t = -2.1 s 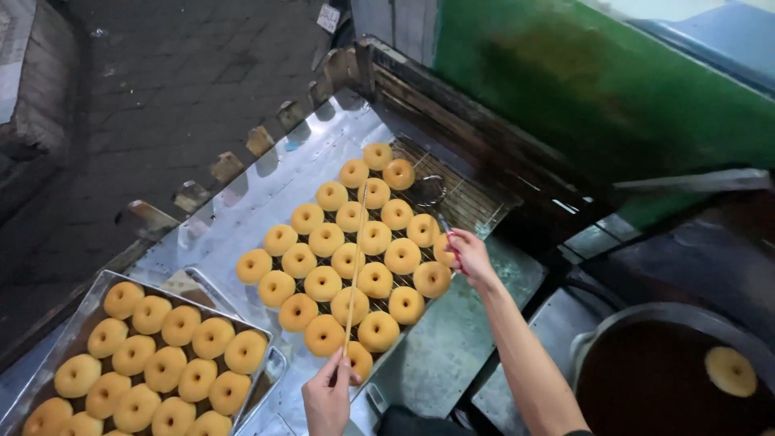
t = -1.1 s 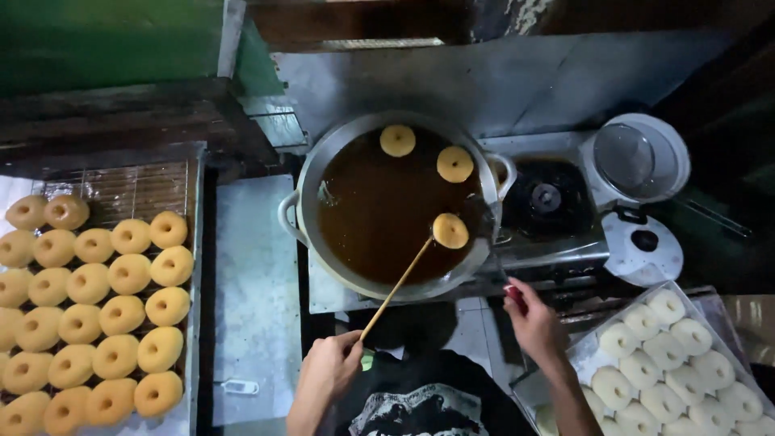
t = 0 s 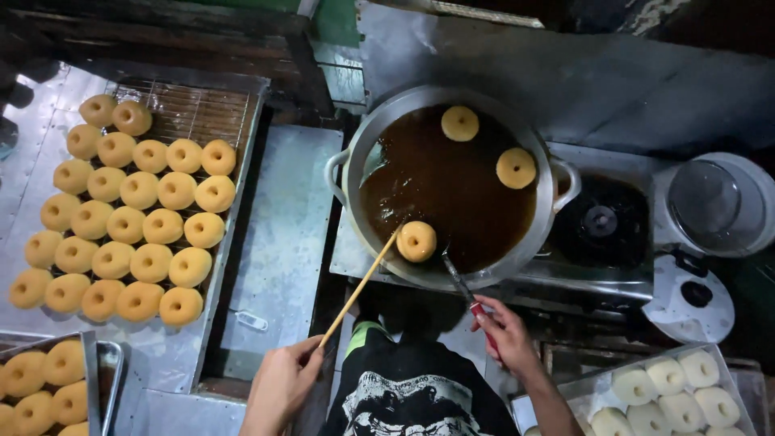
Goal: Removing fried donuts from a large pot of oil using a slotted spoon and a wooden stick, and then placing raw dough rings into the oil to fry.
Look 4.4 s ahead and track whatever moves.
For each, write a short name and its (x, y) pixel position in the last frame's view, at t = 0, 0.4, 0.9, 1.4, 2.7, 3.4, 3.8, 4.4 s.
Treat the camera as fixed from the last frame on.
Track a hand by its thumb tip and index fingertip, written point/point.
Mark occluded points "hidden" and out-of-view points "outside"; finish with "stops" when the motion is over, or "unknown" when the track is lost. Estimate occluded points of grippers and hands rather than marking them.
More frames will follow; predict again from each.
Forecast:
black slotted spatula with red handle: (455, 275) (420, 260) (287, 151) (221, 129) (515, 221) (418, 241) (391, 220) (247, 140)
long wooden stick: (360, 288) (326, 245) (204, 224) (118, 244) (430, 242) (322, 284) (287, 258) (134, 222)
golden fried donut: (417, 241) (383, 226) (255, 117) (170, 125) stops
golden fried donut: (516, 167) (516, 167) (516, 167) hidden (492, 182) (385, 201) (367, 184) (220, 112)
left hand: (318, 352)/(323, 343) (289, 329)/(296, 317) (198, 305)/(205, 293) (126, 331)/(131, 317) (388, 290)/(399, 295) (282, 357)/(295, 345) (241, 344)/(257, 332) (139, 319)/(144, 308)
right hand: (481, 316)/(474, 299) (449, 299)/(442, 282) (309, 178)/(310, 172) (240, 141)/(242, 139) (516, 257)/(517, 240) (440, 275)/(435, 259) (418, 264)/(415, 247) (260, 154)/(261, 149)

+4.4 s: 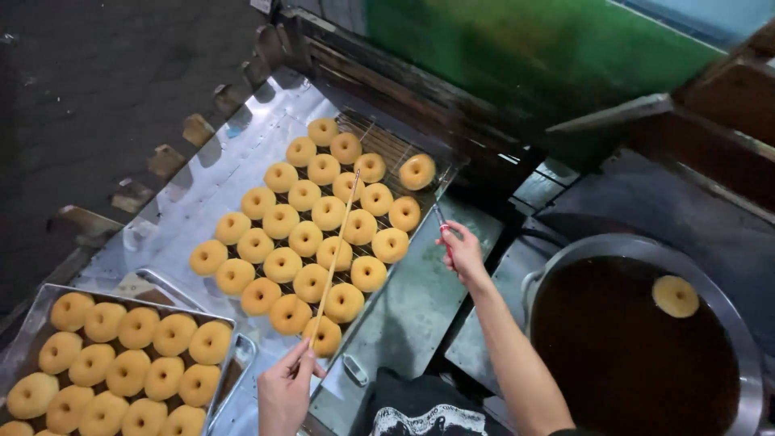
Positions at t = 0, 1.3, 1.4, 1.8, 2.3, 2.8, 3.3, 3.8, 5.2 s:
black slotted spatula with red handle: (437, 211) (681, 354) (674, 356) (633, 363) (593, 396) (520, 280) (455, 231) (459, 227) (477, 343)
long wooden stick: (335, 257) (597, 362) (588, 365) (558, 370) (537, 340) (431, 265) (359, 233) (407, 255) (450, 364)
golden fried donut: (674, 297) (666, 293) (656, 292) (589, 299) (554, 339) (491, 230) (429, 189) stops
left hand: (309, 353)/(310, 339) (532, 424)/(542, 415) (529, 432)/(532, 416) outside/(515, 428) (495, 429)/(498, 409) (406, 359)/(406, 340) (336, 324)/(336, 308) (374, 335)/(377, 320) (487, 416)/(495, 421)
right hand: (445, 229)/(444, 222) (690, 385)/(684, 371) (688, 389)/(677, 372) (659, 407)/(641, 387) outside/(609, 426) (540, 326)/(532, 309) (467, 258)/(464, 255) (474, 255)/(473, 249) (502, 428)/(498, 415)

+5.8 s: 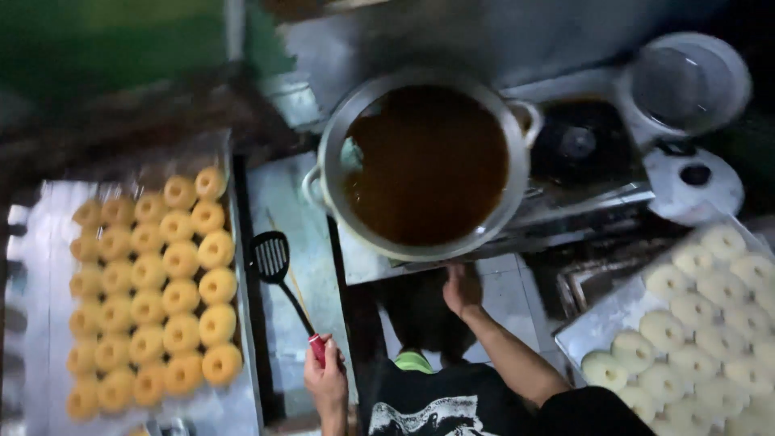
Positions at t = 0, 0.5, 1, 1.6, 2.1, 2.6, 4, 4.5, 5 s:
black slotted spatula with red handle: (289, 293) (383, 177) (560, 263) (499, 241) (487, 243) (452, 218) (368, 195) (397, 186) (395, 194)
pale raw dough ring: (667, 281) (667, 281) (667, 281) (667, 281) (644, 269) (682, 277) (436, 174) stops
left hand: (328, 342)/(331, 337) (380, 250)/(378, 247) (526, 314)/(532, 306) (493, 306)/(493, 296) (484, 307)/(480, 304) (442, 276)/(437, 282) (347, 247)/(348, 240) (379, 247)/(369, 232) (382, 252)/(374, 242)
right hand: (448, 279)/(452, 261) (440, 325)/(438, 323) (617, 350)/(614, 335) (641, 286)/(649, 277) (641, 280)/(639, 264) (671, 280)/(652, 295) (650, 290)/(648, 282) (705, 264)/(708, 248) (698, 275)/(696, 258)

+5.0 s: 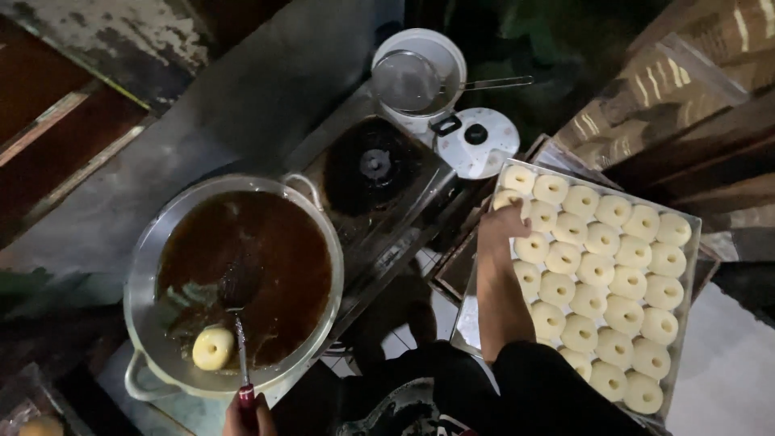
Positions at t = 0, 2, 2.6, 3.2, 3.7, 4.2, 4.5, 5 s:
black slotted spatula with red handle: (239, 329) hidden hidden (246, 397) (252, 377) (248, 395) (266, 400) outside
pale raw dough ring: (506, 201) (207, 340) stops
pale raw dough ring: (518, 179) (518, 179) (520, 181) (340, 223) (237, 381) stops
right hand: (530, 214)/(522, 199) (539, 191)/(531, 186) (542, 199)/(521, 174) (345, 212)/(348, 193) (294, 277)/(296, 268) (512, 293)/(502, 284) (486, 340)/(489, 335) (499, 368)/(495, 344)

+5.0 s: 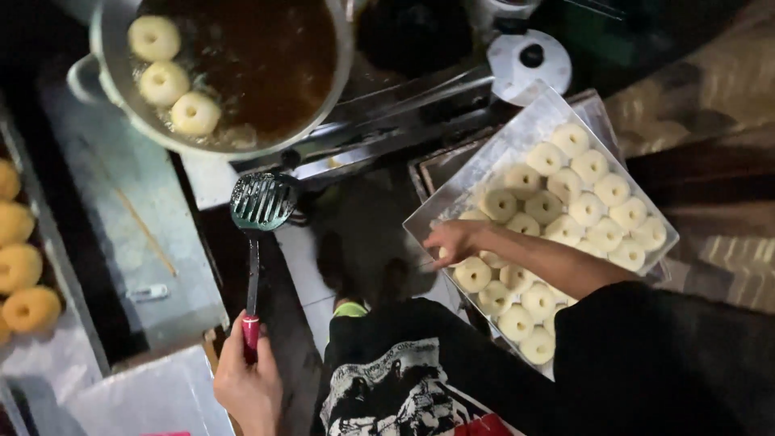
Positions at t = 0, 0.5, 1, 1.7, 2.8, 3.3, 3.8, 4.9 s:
black slotted spatula with red handle: (254, 252) (238, 306) (218, 269) (98, 207) outside (62, 241) (198, 107) (361, 85)
pale raw dough ring: (472, 274) (449, 245) (448, 240) (275, 80) (203, 91) stops
pink plastic dough scraper: hidden outside outside hidden outside (187, 408) (443, 222) (433, 232)
left hand: (257, 334)/(243, 315) (260, 387)/(240, 368) (230, 351)/(213, 330) (123, 288)/(101, 270) outside (87, 326)/(74, 309) (183, 160)/(177, 146) (287, 118)/(291, 94)
right hand: (429, 270)/(437, 254) (447, 253)/(434, 247) (440, 242)/(436, 247) (268, 79)/(267, 56) outside (189, 378)/(183, 376) (469, 212)/(460, 210) (434, 231)/(439, 248)

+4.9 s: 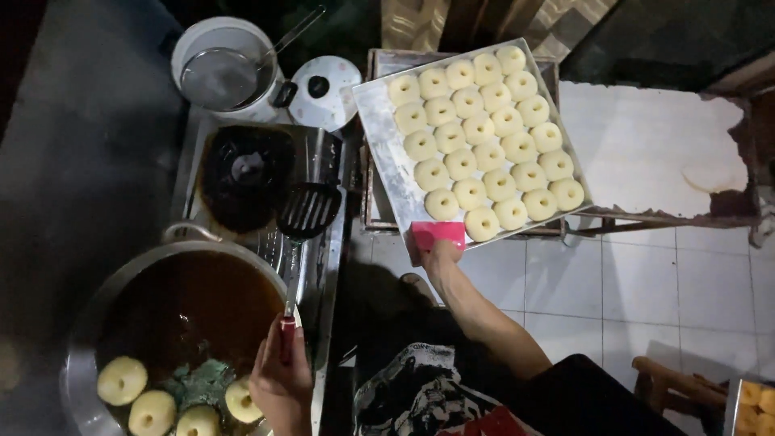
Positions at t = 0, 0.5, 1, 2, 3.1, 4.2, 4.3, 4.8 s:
black slotted spatula with red handle: (297, 254) (281, 252) (286, 253) (229, 371) outside (224, 408) (222, 399) (229, 386)
pale raw dough ring: (441, 203) (441, 203) (442, 205) (406, 205) (250, 375) (251, 394) stops
pink plastic dough scraper: (437, 236) (429, 236) (427, 219) (401, 232) (208, 399) (416, 224) (417, 219) (410, 197)
left hand: (297, 332)/(278, 319) (285, 328)/(267, 314) (292, 326)/(272, 315) (253, 427)/(232, 427) outside outside outside outside
right hand: (436, 234)/(452, 235) (434, 267)/(439, 260) (442, 224)/(446, 231) (418, 221)/(421, 203) (240, 334)/(222, 334) (427, 226)/(436, 218) (430, 227)/(436, 218) (429, 194)/(424, 192)

